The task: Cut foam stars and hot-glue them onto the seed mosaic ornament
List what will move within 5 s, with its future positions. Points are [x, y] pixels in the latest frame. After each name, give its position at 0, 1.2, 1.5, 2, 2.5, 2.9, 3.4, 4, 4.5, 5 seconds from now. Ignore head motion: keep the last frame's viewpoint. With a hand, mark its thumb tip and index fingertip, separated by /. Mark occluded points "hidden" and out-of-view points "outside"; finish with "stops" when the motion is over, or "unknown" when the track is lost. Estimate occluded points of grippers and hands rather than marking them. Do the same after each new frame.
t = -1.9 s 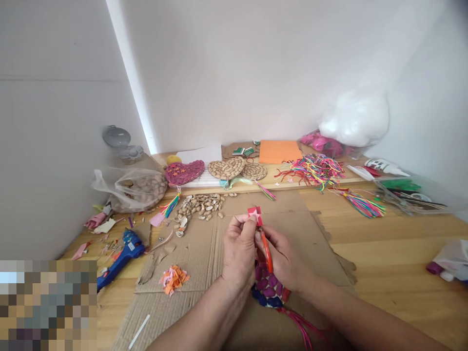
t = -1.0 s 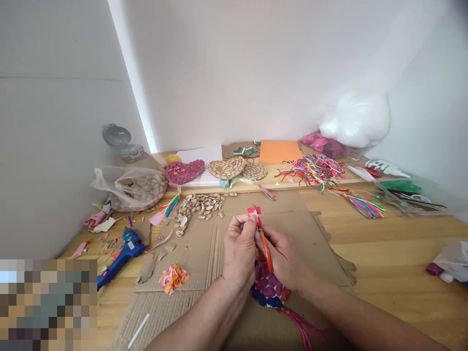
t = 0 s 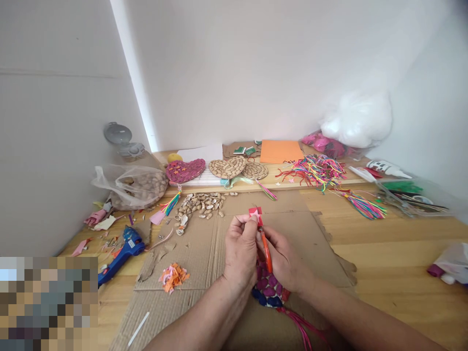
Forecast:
orange-handled scissors: [265, 246] [265, 246] [265, 246] [265, 243] [290, 212] [289, 218] [285, 223] stops
red foam piece with pink star template: [254, 214] [254, 215] [254, 215] [254, 214] [261, 215] [266, 218] [270, 221] stops
left hand: [257, 215]/[253, 222] [257, 215]/[253, 222] [257, 215]/[253, 222] [257, 214]/[254, 222] [262, 215]/[258, 220] [269, 219]/[265, 225] [272, 222]/[269, 227] [274, 223]/[271, 227] [274, 222]/[271, 225] [267, 224]/[267, 223]
right hand: [257, 234]/[254, 246] [257, 234]/[254, 246] [257, 234]/[255, 247] [258, 235]/[262, 250] [276, 215]/[277, 217] [274, 225]/[275, 223] [271, 230]/[273, 229] [271, 228]/[276, 230] [272, 225]/[279, 228] [274, 224]/[279, 226]

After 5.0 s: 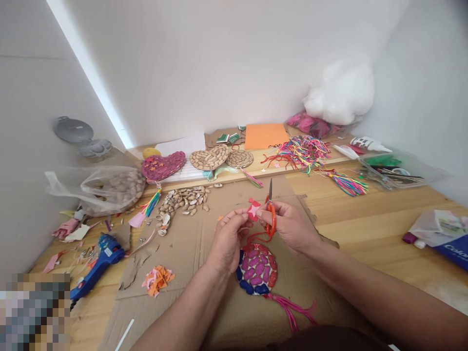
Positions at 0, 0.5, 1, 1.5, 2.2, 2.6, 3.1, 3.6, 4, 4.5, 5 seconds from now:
orange-handled scissors: [271, 211] [270, 211] [270, 211] [269, 212] [273, 209] [272, 209] [273, 208] [280, 244] [279, 242] [276, 240] [275, 238]
red foam piece with pink star template: [254, 212] [253, 210] [254, 210] [252, 211] [254, 212] [253, 211] [249, 211] [244, 219] stops
left hand: [249, 215]/[250, 213] [256, 214]/[253, 215] [256, 213]/[252, 216] [254, 212]/[250, 216] [255, 214]/[252, 218] [256, 214]/[253, 216] [253, 212]/[250, 216] [249, 218]/[247, 222] [250, 219]/[246, 223] [249, 218]/[243, 224] [248, 219]/[241, 226]
right hand: [255, 214]/[262, 215] [254, 216]/[261, 215] [254, 215]/[260, 215] [253, 217]/[257, 216] [256, 212]/[263, 215] [256, 213]/[262, 214] [258, 210]/[262, 214] [267, 252]/[286, 253] [265, 251]/[286, 249] [261, 246]/[284, 247] [261, 248]/[283, 245]

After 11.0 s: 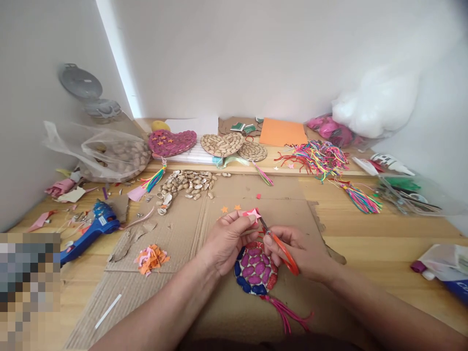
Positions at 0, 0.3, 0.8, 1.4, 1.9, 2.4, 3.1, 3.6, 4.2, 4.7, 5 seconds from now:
orange-handled scissors: [277, 242] [276, 245] [274, 245] [272, 245] [270, 245] [270, 245] [282, 228] [280, 224] [283, 217] [282, 221] [282, 220]
red foam piece with pink star template: [253, 214] [253, 213] [254, 214] [253, 216] [251, 216] [252, 216] [254, 219] [258, 228] [260, 218] stops
left hand: [258, 216]/[255, 218] [258, 216]/[255, 219] [261, 218]/[254, 222] [260, 219]/[251, 225] [258, 218]/[251, 224] [258, 219]/[250, 225] [264, 219]/[254, 225] [267, 231]/[258, 236] [267, 224]/[264, 225] [265, 220]/[260, 224] [264, 220]/[261, 223]
right hand: [261, 243]/[273, 254] [260, 249]/[268, 257] [257, 245]/[267, 256] [255, 245]/[266, 256] [257, 238]/[265, 256] [256, 240]/[266, 256] [265, 232]/[272, 239] [262, 234]/[265, 232] [265, 219]/[272, 225] [263, 220]/[267, 225] [263, 219]/[265, 225]

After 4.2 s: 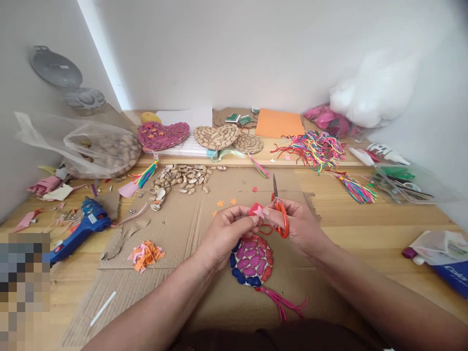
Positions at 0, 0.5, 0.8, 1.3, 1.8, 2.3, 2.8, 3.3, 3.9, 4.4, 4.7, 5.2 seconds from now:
orange-handled scissors: [279, 209] [278, 213] [278, 213] [278, 213] [277, 213] [278, 213] [277, 214] [281, 226] [281, 233] stops
red foam piece with pink star template: [255, 211] [252, 210] [252, 209] [252, 209] [251, 210] [252, 209] [252, 209] [246, 205] stops
left hand: [263, 216]/[260, 218] [260, 213]/[256, 217] [260, 213]/[257, 216] [258, 212]/[255, 216] [257, 212]/[255, 216] [258, 212]/[256, 216] [257, 213]/[256, 218] [254, 208]/[250, 211] stops
right hand: [260, 211]/[267, 217] [258, 213]/[263, 217] [259, 212]/[261, 217] [259, 212]/[261, 217] [259, 212]/[261, 218] [260, 212]/[261, 218] [258, 212]/[260, 218] [266, 227]/[277, 239] [263, 240]/[286, 244] stops

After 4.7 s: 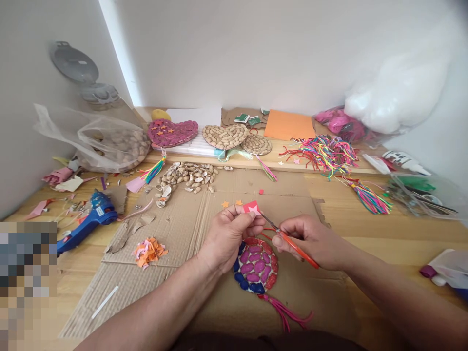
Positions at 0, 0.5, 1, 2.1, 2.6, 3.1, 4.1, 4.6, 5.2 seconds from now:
right hand: [270, 244]/[292, 254] [270, 244]/[291, 254] [271, 242]/[293, 254] [272, 244]/[296, 253] [272, 244]/[297, 251] [272, 246]/[300, 248] [271, 249]/[298, 251] stops

